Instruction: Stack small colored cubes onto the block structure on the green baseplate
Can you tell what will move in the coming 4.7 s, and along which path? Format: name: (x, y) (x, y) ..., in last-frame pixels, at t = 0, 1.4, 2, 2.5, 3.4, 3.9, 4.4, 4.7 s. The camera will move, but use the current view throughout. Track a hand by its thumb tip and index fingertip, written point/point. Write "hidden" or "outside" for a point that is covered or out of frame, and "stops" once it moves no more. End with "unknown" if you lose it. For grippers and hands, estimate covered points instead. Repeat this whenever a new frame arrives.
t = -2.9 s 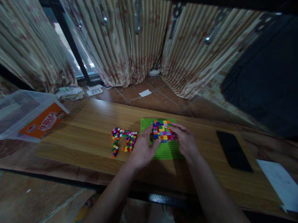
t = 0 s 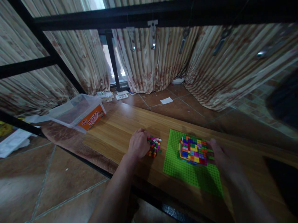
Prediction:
small red cube: hidden (187, 153) (198, 157) (205, 151) stops
left hand: (146, 142)/(151, 140) (190, 159)/(183, 152) (201, 159)/(194, 156) (185, 148)/(183, 149) (183, 149)/(182, 149) (161, 135)/(159, 134) (149, 140)/(153, 140) (160, 140)/(161, 141)
right hand: (210, 140)/(202, 143) (192, 159)/(185, 152) (201, 159)/(198, 160) (208, 153)/(205, 154) (205, 151)/(203, 154) (211, 149)/(210, 149) (213, 146)/(211, 146) (211, 146)/(209, 146)

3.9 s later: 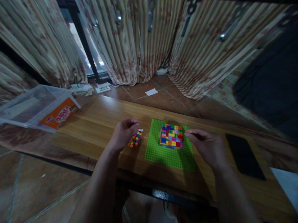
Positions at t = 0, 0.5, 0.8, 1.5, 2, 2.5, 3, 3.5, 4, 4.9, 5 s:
small pale pink cube: hidden hidden hidden (158, 127) (169, 133) (177, 131) (176, 131) (177, 131) (177, 132) (177, 132) hidden
left hand: (140, 126)/(139, 125) (130, 132)/(134, 132) (141, 131)/(142, 132) (158, 128)/(159, 129) (171, 133)/(170, 129) (162, 134)/(163, 132) (163, 135)/(165, 134) (163, 135)/(165, 135) (151, 132)/(155, 131) (131, 131)/(133, 131) (138, 130)/(139, 130)
right hand: (185, 134)/(185, 133) (187, 130)/(186, 130) (185, 131)/(184, 131) (179, 132)/(177, 131) (170, 134)/(167, 134) (181, 131)/(178, 133) (178, 130)/(177, 133) (177, 130)/(177, 132) (179, 131)/(180, 131) (186, 127)/(186, 127) (181, 127)/(181, 127)

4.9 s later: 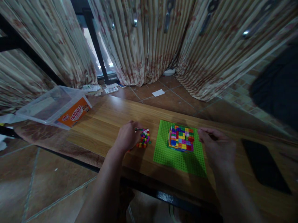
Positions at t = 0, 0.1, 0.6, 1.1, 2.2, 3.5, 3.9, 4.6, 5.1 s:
small green cube: hidden (146, 128) (173, 136) (175, 137) (185, 137) (185, 136) (182, 135) (176, 135) (190, 133)
left hand: (139, 132)/(142, 131) (147, 131)/(147, 131) (172, 139)/(172, 135) (171, 139)/(173, 137) (162, 137)/(166, 137) (167, 142)/(176, 135) (167, 140)/(174, 133) (175, 138)/(178, 128) (169, 136)/(173, 132)
right hand: (198, 129)/(198, 130) (192, 130)/(192, 129) (174, 138)/(171, 138) (180, 137)/(177, 135) (187, 135)/(186, 137) (189, 135)/(185, 139) (195, 131)/(192, 134) (179, 136)/(177, 137) (192, 133)/(190, 135)

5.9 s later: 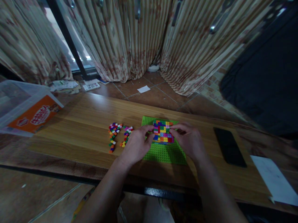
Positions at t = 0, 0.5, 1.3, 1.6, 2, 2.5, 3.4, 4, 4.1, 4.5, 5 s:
pile of small colored cubes: (119, 133) (119, 133) (119, 133) (119, 133) (119, 133) (119, 133) (119, 133) (112, 134) (112, 134) (111, 135) (109, 135)
left hand: (153, 134)/(157, 130) (153, 135)/(157, 130) (156, 138)/(157, 129) (156, 139)/(157, 129) (156, 138)/(157, 129) (136, 129)/(140, 126) (114, 142)/(117, 142) (112, 138)/(117, 141) (110, 137)/(116, 140) (100, 136)/(106, 127) (105, 136)/(114, 133)
right hand: (171, 129)/(169, 131) (169, 127)/(169, 127) (168, 125)/(170, 127) (166, 126)/(170, 127) (169, 124)/(172, 128) (174, 124)/(177, 128) (142, 146)/(140, 150) (112, 163)/(104, 161) (113, 161)/(104, 157) (123, 140)/(134, 129) (131, 131)/(131, 123)

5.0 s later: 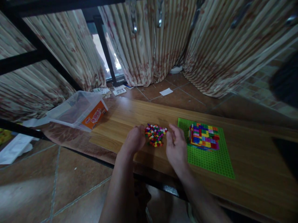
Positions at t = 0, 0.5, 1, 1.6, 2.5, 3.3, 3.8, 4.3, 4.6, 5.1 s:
pile of small colored cubes: (155, 135) (165, 132) stops
small white cube: hidden hidden (180, 133) (209, 142) (208, 143) (210, 135) (209, 135) (214, 134) (211, 134) (210, 133)
small red cube: hidden hidden hidden hidden (203, 145) (170, 139) (171, 139) (172, 138) (173, 138) (175, 139)
left hand: (141, 135)/(148, 133) (146, 131)/(151, 131) (183, 133)/(181, 139) (212, 144)/(207, 141) (210, 148)/(205, 146) (169, 139)/(173, 142) (170, 139)/(173, 142) (170, 139)/(174, 142) (171, 139)/(174, 142) (174, 140)/(178, 144)
right hand: (168, 133)/(167, 125) (167, 133)/(161, 132) (180, 137)/(177, 134) (207, 144)/(205, 142) (210, 143)/(209, 141) (212, 135)/(208, 135) (212, 135)/(209, 138) (217, 134)/(213, 137) (214, 134)/(211, 136) (212, 133)/(210, 136)

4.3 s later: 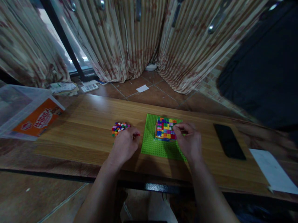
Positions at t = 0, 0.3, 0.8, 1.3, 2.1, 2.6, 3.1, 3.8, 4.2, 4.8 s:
small white cube: hidden hidden hidden hidden hidden hidden hidden (134, 128) (159, 129) (173, 128)
left hand: (137, 136)/(141, 138) (138, 136)/(141, 138) (141, 137)/(145, 139) (132, 137)/(136, 140) (117, 127)/(123, 125) (120, 128)/(124, 130) (119, 129)/(122, 128) (132, 129)/(136, 130) (157, 131)/(160, 128) (162, 131)/(163, 124)
right hand: (175, 127)/(173, 129) (173, 126)/(172, 129) (172, 126)/(171, 129) (175, 125)/(174, 128) (177, 126)/(176, 129) (176, 127)/(176, 130) (176, 127)/(175, 130) (177, 127)/(176, 130) (171, 131)/(168, 129) (175, 130)/(172, 129)

